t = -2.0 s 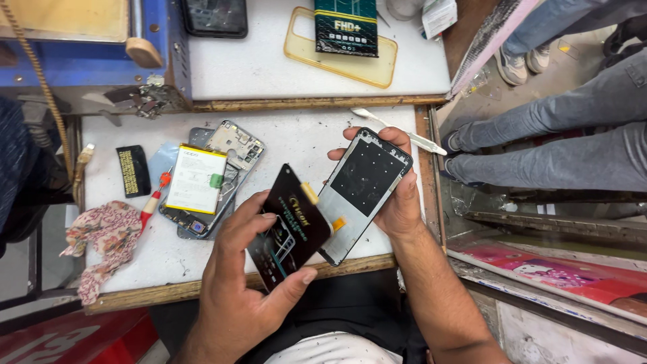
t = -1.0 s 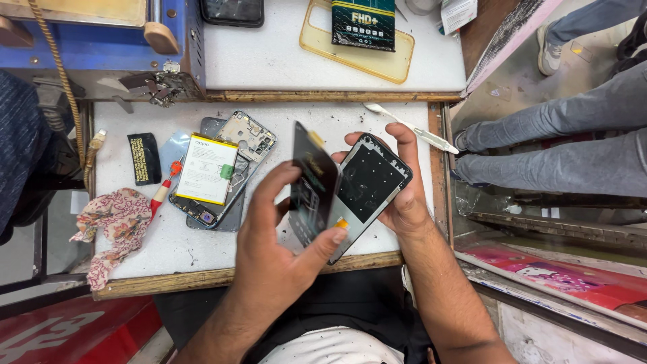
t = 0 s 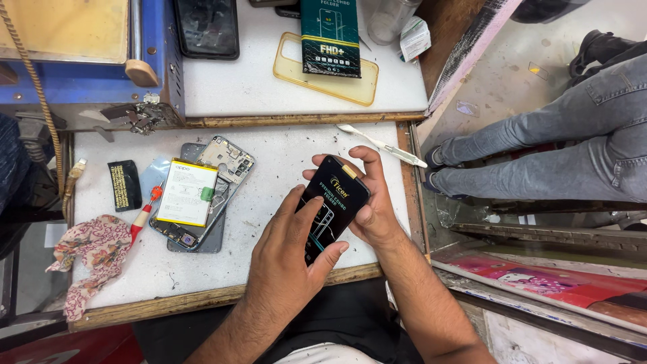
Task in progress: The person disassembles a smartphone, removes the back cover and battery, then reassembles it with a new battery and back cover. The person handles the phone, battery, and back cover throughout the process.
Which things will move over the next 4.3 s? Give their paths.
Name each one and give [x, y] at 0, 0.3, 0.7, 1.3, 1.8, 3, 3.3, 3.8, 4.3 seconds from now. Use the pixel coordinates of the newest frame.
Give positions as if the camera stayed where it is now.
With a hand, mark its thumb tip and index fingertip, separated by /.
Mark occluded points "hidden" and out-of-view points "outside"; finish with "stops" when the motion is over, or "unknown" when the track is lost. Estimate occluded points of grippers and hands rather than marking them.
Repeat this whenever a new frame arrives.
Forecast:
black replacement screen with printed film: [329, 207] [331, 206] [311, 186] [307, 184] [313, 192] hidden hidden hidden hidden
phone chassis with circuit board: [332, 210] [333, 209] [313, 189] [308, 187] [317, 192] [334, 181] [344, 180] [345, 196] [348, 193]
left hand: [346, 250]/[316, 197] [345, 248]/[318, 199] [315, 227]/[305, 186] [278, 232]/[273, 218] [297, 241]/[286, 225] [325, 245]/[334, 225] [328, 242]/[327, 224] [336, 195]/[338, 169] [337, 196]/[337, 185]
right hand: [367, 213]/[351, 149] [367, 210]/[343, 158] [331, 184]/[336, 157] [343, 163]/[343, 142] [338, 166]/[335, 146] [387, 146]/[344, 121] [390, 138]/[350, 114] [387, 159]/[346, 137] [383, 161]/[349, 134]

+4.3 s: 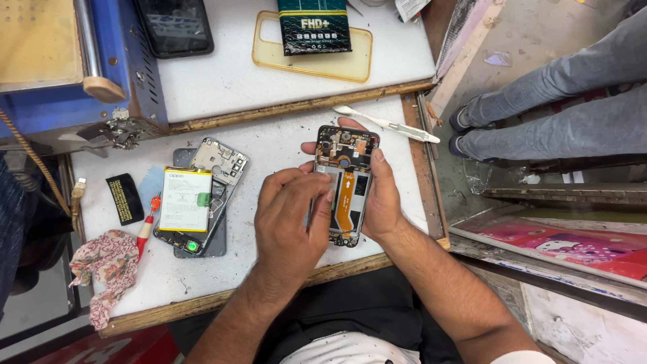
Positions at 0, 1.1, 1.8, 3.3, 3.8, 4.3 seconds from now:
white and yellow battery: [185, 200] [185, 200] [185, 200] [150, 200] [269, 208] [336, 190]
left hand: [330, 192]/[327, 181] [338, 194]/[334, 165] [336, 187]/[332, 163] [98, 218]/[133, 180] [284, 240]/[252, 197] [350, 220]/[334, 181]

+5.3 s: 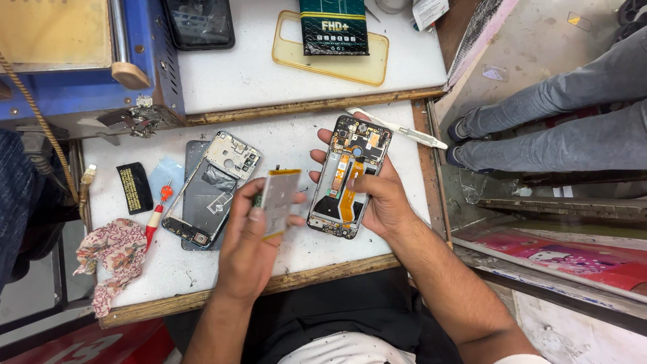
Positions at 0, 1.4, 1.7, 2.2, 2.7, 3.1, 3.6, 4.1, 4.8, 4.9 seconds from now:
phone chassis with circuit board: [350, 177] [341, 191] [337, 195] [340, 189] [357, 177] [357, 178] [351, 175] [356, 168] stops
white and yellow battery: [278, 202] hidden hidden hidden [291, 218] [274, 222] [291, 211] [350, 183] stops
left hand: [267, 210]/[277, 182] [329, 191]/[316, 168] [326, 190]/[314, 169] [330, 186]/[316, 156] [305, 251]/[282, 215] [287, 247]/[264, 214] [297, 242]/[282, 194] [357, 214]/[345, 177] [351, 205]/[354, 172] [351, 206]/[355, 170]
right hand: [352, 189]/[356, 114] [342, 202]/[328, 145] [336, 208]/[322, 147] [330, 195]/[328, 145] [349, 168]/[336, 147] [356, 173]/[340, 146] [405, 139]/[361, 111] [404, 140]/[363, 110] [400, 135]/[358, 111] [400, 136]/[356, 111]

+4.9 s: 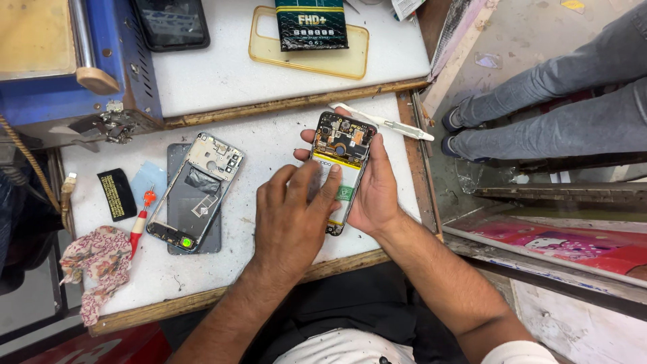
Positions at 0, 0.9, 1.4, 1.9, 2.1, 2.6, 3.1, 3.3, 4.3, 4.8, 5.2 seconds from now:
phone chassis with circuit board: [339, 170] [332, 160] [332, 171] [329, 176] [333, 178] [330, 180] [317, 185] [322, 184] [332, 189] [330, 191] [330, 186]
white and yellow battery: [335, 188] [331, 177] [327, 185] [326, 191] [328, 193] [326, 194] [315, 200] [320, 200] [333, 203] [330, 207] [328, 201]
phone midframe: [195, 192] [195, 192] [190, 195] [198, 194] [205, 197] [214, 194] [219, 195] [215, 198] [260, 187] [262, 179] [239, 187]
small black speaker module: [174, 238] [174, 238] hidden hidden hidden hidden hidden hidden [244, 245] hidden hidden
left hand: [338, 207]/[339, 170] [338, 200]/[339, 165] [212, 232]/[161, 195] [210, 239]/[173, 196] [212, 239]/[178, 196] [223, 242]/[192, 200] [228, 245]/[192, 209] [223, 249]/[182, 210] [223, 209]/[245, 188] [276, 226]/[245, 179] [246, 223]/[229, 169]
right hand: [382, 133]/[337, 110] [360, 141]/[324, 121] [340, 180]/[324, 117] [336, 186]/[321, 124] [340, 189]/[318, 128] [337, 188]/[317, 131] [324, 195]/[299, 139] [329, 192]/[305, 138] [344, 189]/[309, 148] [343, 195]/[305, 157] [342, 181]/[308, 140]

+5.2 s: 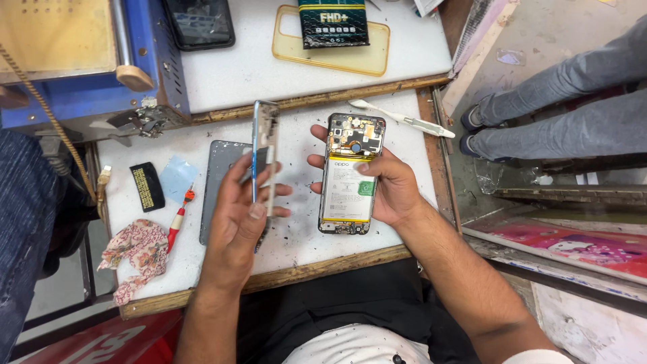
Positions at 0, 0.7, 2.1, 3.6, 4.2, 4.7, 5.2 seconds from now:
phone chassis with circuit board: [351, 174] [353, 165] [357, 164] [338, 180] [343, 175] [351, 166] [354, 165]
phone midframe: [263, 172] [277, 168] [275, 172] [287, 174] stops
small black speaker module: hidden [272, 229] [272, 229] [275, 232] [272, 245] [299, 206] [272, 185]
left hand: [269, 205]/[253, 154] [261, 194]/[277, 156] [254, 188]/[267, 160] [271, 238]/[269, 223] [275, 245]/[266, 219] [291, 220]/[289, 212] [265, 204]/[268, 203]
right hand: [363, 168]/[330, 128] [390, 123]/[342, 118] [405, 122]/[347, 115] [357, 133]/[316, 140] [376, 127]/[321, 133] [391, 120]/[339, 118] [392, 121]/[340, 119]

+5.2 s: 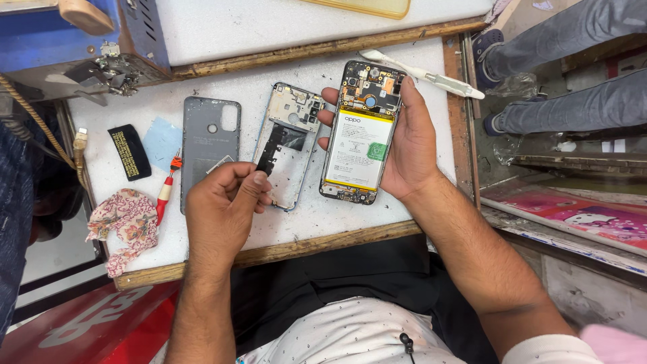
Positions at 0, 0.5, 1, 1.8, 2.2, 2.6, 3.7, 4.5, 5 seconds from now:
phone chassis with circuit board: [363, 132] [349, 166] [361, 141] [385, 114] [374, 123] [370, 124] [374, 123] [373, 123] [342, 108]
white and yellow battery: [359, 150] [354, 185] [359, 157] [379, 131] [370, 140] [366, 140] [370, 139] [367, 140] [333, 126]
small black speaker module: [270, 154] [292, 152] [314, 177] [325, 163] [346, 186] [339, 194] [293, 162] [351, 182] [314, 173]
left hand: [262, 175]/[265, 173] [277, 162]/[275, 146] [307, 185]/[307, 174] [326, 195]/[320, 173] [323, 191]/[337, 171] [333, 185]/[330, 162] [285, 175]/[285, 154] [336, 181]/[327, 151] [289, 155]/[299, 141]
right hand: [412, 81]/[349, 76] [382, 114]/[312, 121] [405, 85]/[338, 87] [451, 69]/[382, 60] [428, 71]/[364, 65] [424, 69]/[358, 66] [432, 74]/[365, 68] [427, 75]/[363, 69] [346, 136]/[334, 105]

